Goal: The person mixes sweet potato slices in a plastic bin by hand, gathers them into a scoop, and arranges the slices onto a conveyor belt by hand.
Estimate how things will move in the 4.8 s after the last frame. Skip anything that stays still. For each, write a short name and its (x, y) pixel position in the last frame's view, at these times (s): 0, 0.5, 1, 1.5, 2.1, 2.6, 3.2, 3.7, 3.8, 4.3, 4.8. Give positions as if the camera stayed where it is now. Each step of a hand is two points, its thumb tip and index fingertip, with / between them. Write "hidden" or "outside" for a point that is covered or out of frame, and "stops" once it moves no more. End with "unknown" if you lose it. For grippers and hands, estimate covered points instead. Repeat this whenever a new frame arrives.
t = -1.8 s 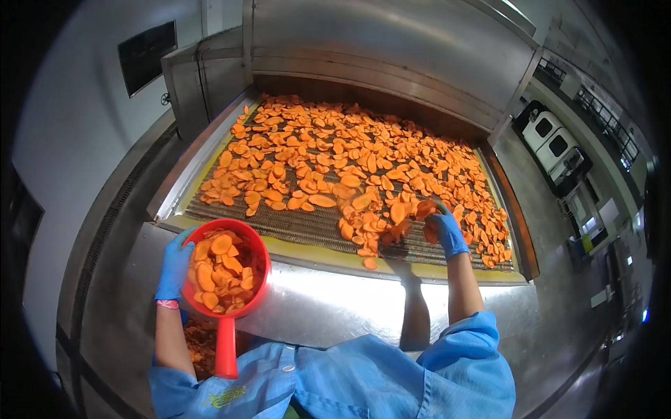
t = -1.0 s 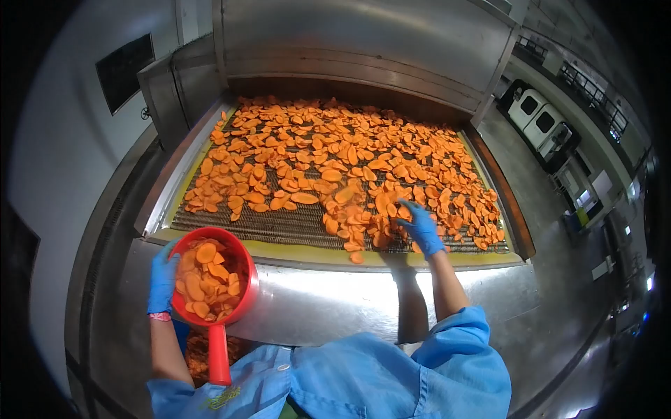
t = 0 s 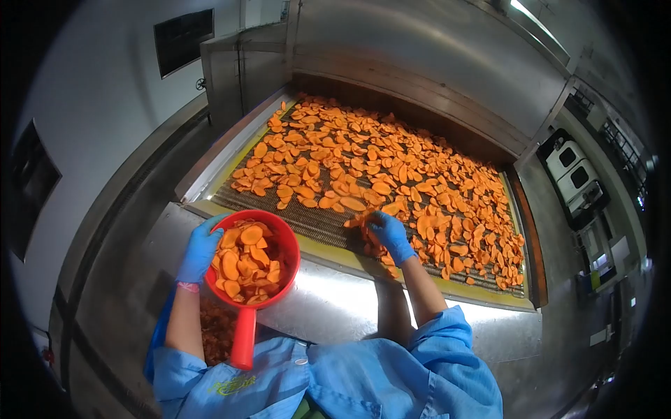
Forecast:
right hand: (368, 225)/(371, 218) (353, 206)/(352, 190) (309, 225)/(310, 210) (334, 216)/(330, 213) (337, 209)/(342, 203) (421, 260)/(421, 250) (415, 250)/(414, 245) (404, 251)/(406, 239) (414, 243)/(417, 225) (424, 220)/(429, 215) (424, 226)/(430, 217)

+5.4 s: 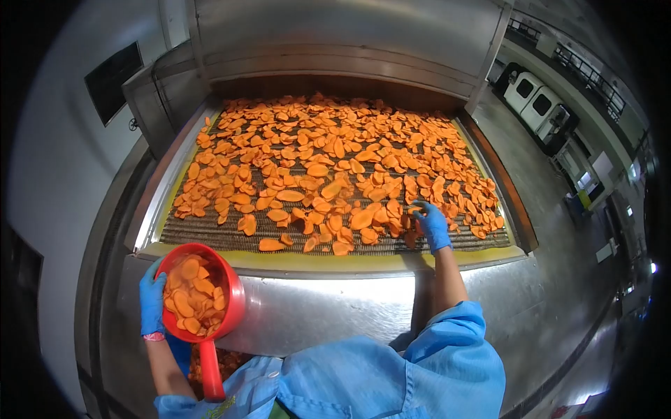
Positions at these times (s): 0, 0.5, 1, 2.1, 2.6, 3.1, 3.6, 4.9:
red plastic scoop: (199, 293) (198, 294) (198, 293) (205, 291) (202, 290) (193, 292) (175, 288) (170, 292)
handful of sweet potato slices: hidden hidden hidden hidden (194, 296) (177, 286) (164, 198) (217, 214)
left hand: (164, 276)/(164, 259) (164, 276)/(164, 260) (164, 275)/(165, 261) (167, 278)/(167, 264) (166, 276)/(167, 262) (155, 279)/(155, 264) (141, 282)/(139, 267) (136, 285)/(133, 269)
right hand: (411, 215)/(414, 205) (409, 218)/(407, 210) (443, 215)/(444, 206) (217, 330)/(178, 313) (201, 322)/(193, 308) (166, 288)/(166, 268) (152, 192)/(156, 188) (231, 207)/(221, 187)

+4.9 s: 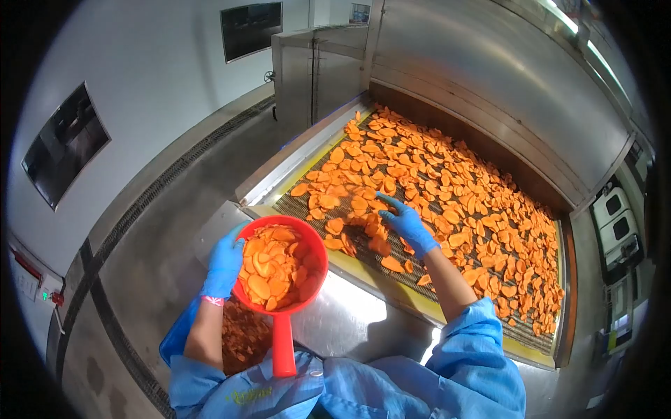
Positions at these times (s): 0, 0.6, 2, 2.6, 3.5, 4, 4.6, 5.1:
red plastic scoop: (279, 266) (278, 266) (280, 266) (279, 267) (281, 266) (284, 274) (282, 280) (276, 283)
handful of sweet potato slices: (364, 216) (380, 230) (344, 228) hidden hidden hidden hidden hidden
handful of sweet potato slices: hidden hidden hidden hidden hidden hidden (263, 276) (292, 196)
left hand: (242, 240)/(246, 223) (242, 241)/(245, 225) (242, 241)/(244, 224) (241, 242)/(242, 225) (244, 242)/(245, 229) (249, 246)/(254, 232) (248, 250)/(252, 234) (238, 256)/(243, 240)
right hand: (382, 217)/(379, 194) (401, 235)/(396, 205) (347, 219)/(346, 214) (333, 230)/(336, 218) (320, 200)/(319, 184) (277, 283)/(252, 250) (268, 290)/(258, 282) (287, 184)/(285, 184)

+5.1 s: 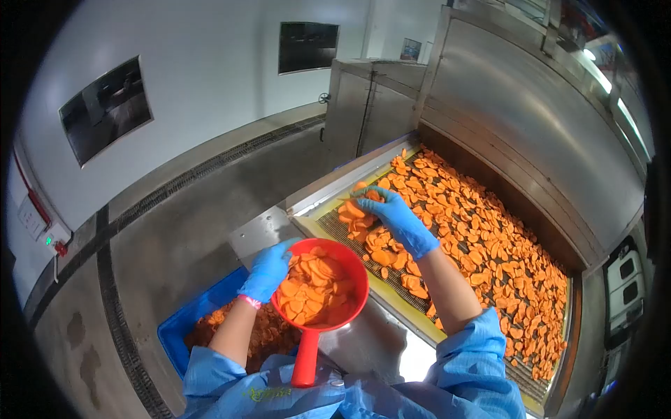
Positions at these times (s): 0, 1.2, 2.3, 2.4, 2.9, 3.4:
handful of sweet potato slices: (360, 209) (390, 251) hidden hidden hidden hidden
right hand: (359, 198)/(354, 198) (406, 256)/(404, 247) (462, 294)/(464, 286) (437, 276)/(437, 268) (330, 228)/(338, 215) (361, 222)/(359, 220)

